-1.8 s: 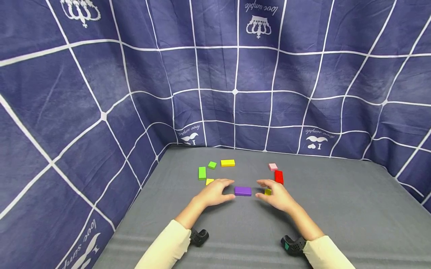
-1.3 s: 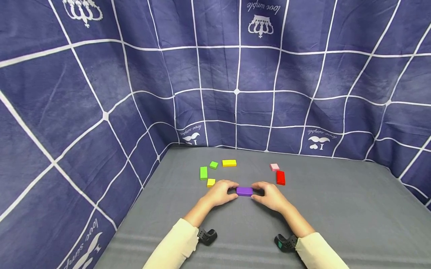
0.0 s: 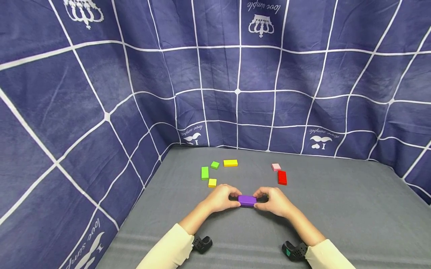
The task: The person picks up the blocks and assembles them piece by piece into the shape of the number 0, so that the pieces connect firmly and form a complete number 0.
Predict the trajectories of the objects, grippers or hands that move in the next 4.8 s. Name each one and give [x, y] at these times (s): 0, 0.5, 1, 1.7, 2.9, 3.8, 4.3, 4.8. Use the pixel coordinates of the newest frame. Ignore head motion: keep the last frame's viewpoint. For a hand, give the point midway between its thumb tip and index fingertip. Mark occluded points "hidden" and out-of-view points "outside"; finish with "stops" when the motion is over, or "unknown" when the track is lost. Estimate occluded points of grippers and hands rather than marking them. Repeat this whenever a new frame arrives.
purple rectangular block: [247, 201] [248, 209] [248, 216] stops
left hand: [239, 204] [239, 213] [239, 220] stops
right hand: [253, 205] [254, 215] [253, 222] [253, 224] [270, 198] stops

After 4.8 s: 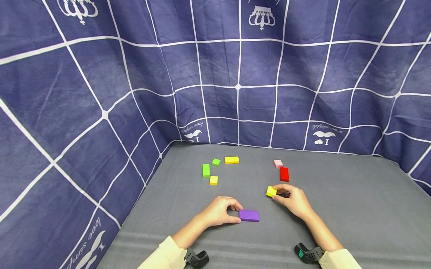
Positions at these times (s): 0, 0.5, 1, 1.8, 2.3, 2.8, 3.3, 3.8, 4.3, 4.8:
small yellow square block: [271, 192] [267, 196] [263, 204] [263, 208] stops
right hand: [273, 195] [268, 200] [264, 208] [262, 214] [260, 211] [253, 216] stops

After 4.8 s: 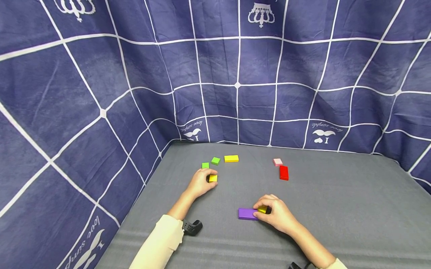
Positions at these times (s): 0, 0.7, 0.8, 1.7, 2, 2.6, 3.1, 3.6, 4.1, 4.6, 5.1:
small yellow square block: [213, 179] [216, 182] [217, 184] [228, 199] [230, 203] [232, 205] [232, 204] [233, 206] stops
left hand: [214, 180] [217, 185] [218, 186] [228, 203] [232, 207] [234, 210] [234, 210] [237, 212] stops
right hand: [253, 215] [253, 215] [253, 215] [252, 215] [252, 215] [252, 215] [252, 215] [252, 215] [252, 215] [253, 215] [263, 198]

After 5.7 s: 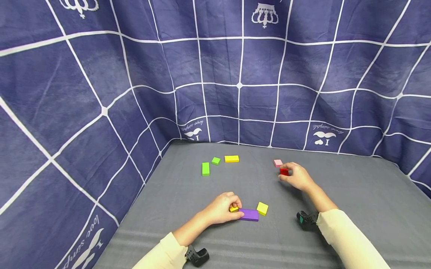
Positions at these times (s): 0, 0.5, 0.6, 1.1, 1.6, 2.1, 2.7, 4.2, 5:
red rectangular block: [284, 173] [284, 175] [284, 175] [284, 174] [283, 175] [278, 179] [272, 186] [262, 194] [261, 194]
right hand: [280, 174] [282, 172] [281, 173] [283, 176] [282, 176] [278, 181] [272, 190] [262, 198] [261, 197]

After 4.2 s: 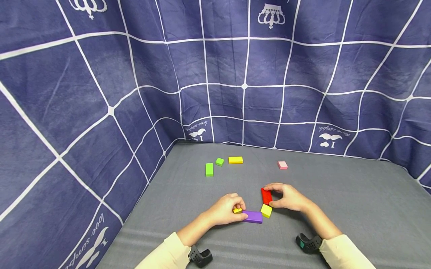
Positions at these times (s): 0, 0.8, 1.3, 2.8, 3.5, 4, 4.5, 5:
long green rectangular block: [209, 170] [209, 170] [209, 170] [209, 170] [210, 168] [209, 169] [218, 175] [230, 187]
left hand: [243, 217] [243, 217] [244, 217] [218, 179] [209, 170] [208, 172] [218, 177] [230, 190]

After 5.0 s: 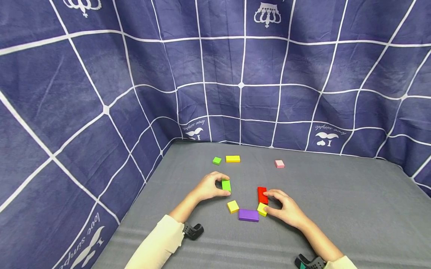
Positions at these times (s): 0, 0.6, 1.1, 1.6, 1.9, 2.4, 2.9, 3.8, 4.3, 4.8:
long green rectangular block: [226, 186] [230, 191] stops
left hand: [227, 189] [231, 194] [230, 193] [231, 194] [231, 194] [231, 195] [234, 202] stops
right hand: [263, 205] [263, 204] [263, 205] [263, 205] [263, 204] [263, 205] [263, 205] [271, 189] [280, 167] [279, 165]

